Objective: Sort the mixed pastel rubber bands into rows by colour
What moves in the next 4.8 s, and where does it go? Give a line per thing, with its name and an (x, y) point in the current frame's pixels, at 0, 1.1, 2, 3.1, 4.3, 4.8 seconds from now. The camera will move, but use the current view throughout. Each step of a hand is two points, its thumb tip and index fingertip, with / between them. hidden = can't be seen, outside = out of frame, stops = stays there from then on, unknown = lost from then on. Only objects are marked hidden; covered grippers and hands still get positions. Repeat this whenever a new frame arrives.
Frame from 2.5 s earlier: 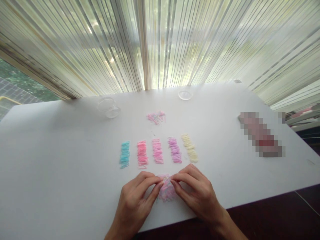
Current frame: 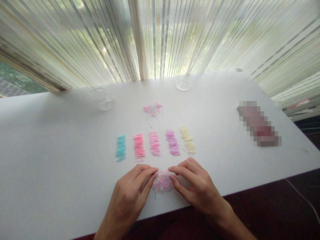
purple rubber band: hidden (165, 170) (176, 157) stops
pink rubber band: hidden hidden hidden hidden (165, 175) (152, 171)
left hand: (154, 176)/(160, 172) (158, 176)/(160, 173) (154, 172)/(157, 169) (154, 179)/(157, 173) (160, 180)/(164, 178) (145, 174)/(149, 172)
right hand: (173, 175)/(167, 171) (174, 174)/(170, 169) (184, 159)/(180, 158) (181, 167)/(176, 167) (171, 180)/(166, 175) (173, 174)/(170, 174)

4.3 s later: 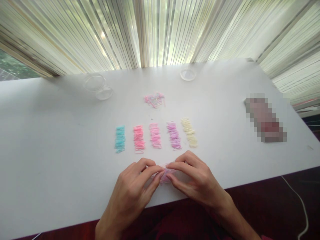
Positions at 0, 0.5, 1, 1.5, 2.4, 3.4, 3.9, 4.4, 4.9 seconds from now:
pink rubber band: (165, 168) (152, 163) (138, 153) (150, 153) (157, 150) hidden hidden hidden hidden
left hand: (160, 173)/(164, 171) (144, 166)/(148, 164) (130, 157)/(132, 154) (143, 158)/(147, 155) (157, 160)/(158, 151) (115, 159)/(118, 155) (112, 154)/(113, 149) (142, 179)/(148, 173) (142, 177)/(146, 176)
right hand: (171, 173)/(166, 168) (173, 167)/(170, 167) (174, 168)/(170, 167) (173, 168)/(170, 167) (179, 164)/(176, 163) (179, 164)/(177, 165) (177, 164)/(174, 165) (177, 173)/(173, 174) (175, 175)/(171, 176)

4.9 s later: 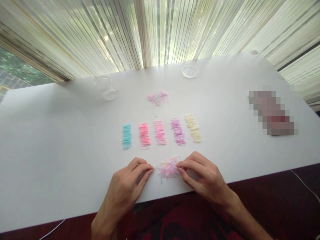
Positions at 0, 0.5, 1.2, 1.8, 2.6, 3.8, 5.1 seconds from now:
purple rubber band: hidden (166, 170) (168, 166) (168, 163) (176, 153) (181, 146) (182, 146)
left hand: (149, 171)/(153, 170) (158, 174)/(164, 174) (160, 170)/(163, 169) (159, 168)/(161, 166) (169, 158)/(172, 156) (157, 175)/(160, 170) (156, 177)/(159, 178)
right hand: (181, 168)/(177, 169) (172, 172)/(169, 169) (174, 169)/(171, 167) (175, 165)/(171, 164) (184, 155)/(179, 153) (187, 151)/(182, 148) (169, 176)/(164, 170)

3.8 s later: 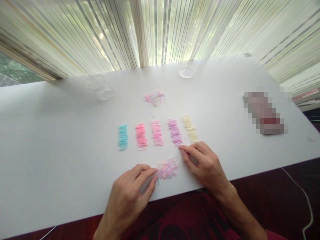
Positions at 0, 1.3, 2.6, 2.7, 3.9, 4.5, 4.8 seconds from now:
turquoise rubber band: hidden (158, 176) (121, 148) (121, 148) (123, 149) (123, 149) hidden
turquoise rubber band: hidden hidden (155, 162) (155, 162) (148, 162) (124, 153) (121, 149)
left hand: (153, 176)/(157, 172) (153, 179)/(156, 180) (116, 149)/(115, 146) (116, 149)/(115, 145) (143, 166)/(142, 167) (119, 157)/(118, 154) (115, 151)/(115, 148)
right hand: (184, 151)/(179, 149) (166, 177)/(161, 172) (172, 170)/(167, 170) (172, 170)/(167, 170) (174, 167)/(171, 167) stops

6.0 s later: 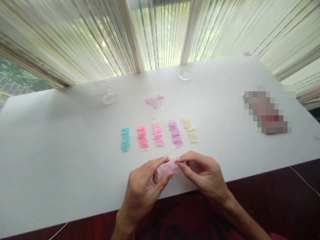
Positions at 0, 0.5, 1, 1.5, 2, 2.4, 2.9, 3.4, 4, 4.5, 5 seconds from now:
coral pink rubber band: (173, 161) (172, 162) (167, 161) (146, 151) stops
purple rubber band: hidden hidden hidden hidden hidden hidden hidden hidden (159, 171) (162, 166) (164, 164)
left hand: (169, 174)/(167, 160) (167, 168)/(169, 166) (161, 165)/(163, 163) (141, 158)/(143, 154) (137, 152)/(137, 145) (141, 153)/(140, 153) (148, 169)/(150, 163) (153, 179)/(157, 175) (153, 174)/(157, 171) (155, 171)/(160, 169) (156, 170)/(159, 165)
right hand: (179, 164)/(175, 163) (177, 165)/(174, 164) (174, 162)/(170, 162) (173, 161)/(169, 161) (173, 161)/(170, 162) (174, 161)/(171, 161) (175, 162)/(172, 164) (171, 179)/(167, 175) (164, 170)/(161, 172) (169, 167)/(164, 168) (171, 167)/(166, 166)

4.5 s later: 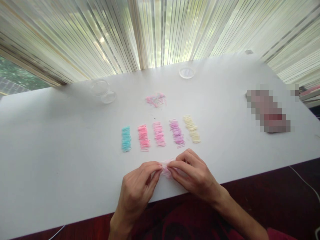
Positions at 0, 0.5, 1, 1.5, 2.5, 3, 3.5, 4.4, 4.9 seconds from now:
purple rubber band: (165, 166) (166, 165) (166, 164) (165, 160) (160, 146) (165, 148) (183, 147) stops
left hand: (157, 171)/(162, 170) (158, 171)/(161, 166) (159, 169)/(163, 168) (158, 166)/(161, 164) (153, 150)/(155, 145) (158, 152)/(161, 147) (177, 147)/(179, 146) (160, 171)/(164, 167) (160, 172)/(163, 172)
right hand: (171, 167)/(166, 168) (173, 167)/(169, 166) (173, 166)/(169, 167) (172, 161)/(169, 162) (176, 154)/(174, 153) (180, 155)/(176, 155) (192, 150)/(189, 149) (179, 171)/(175, 171) (175, 173)/(172, 173)

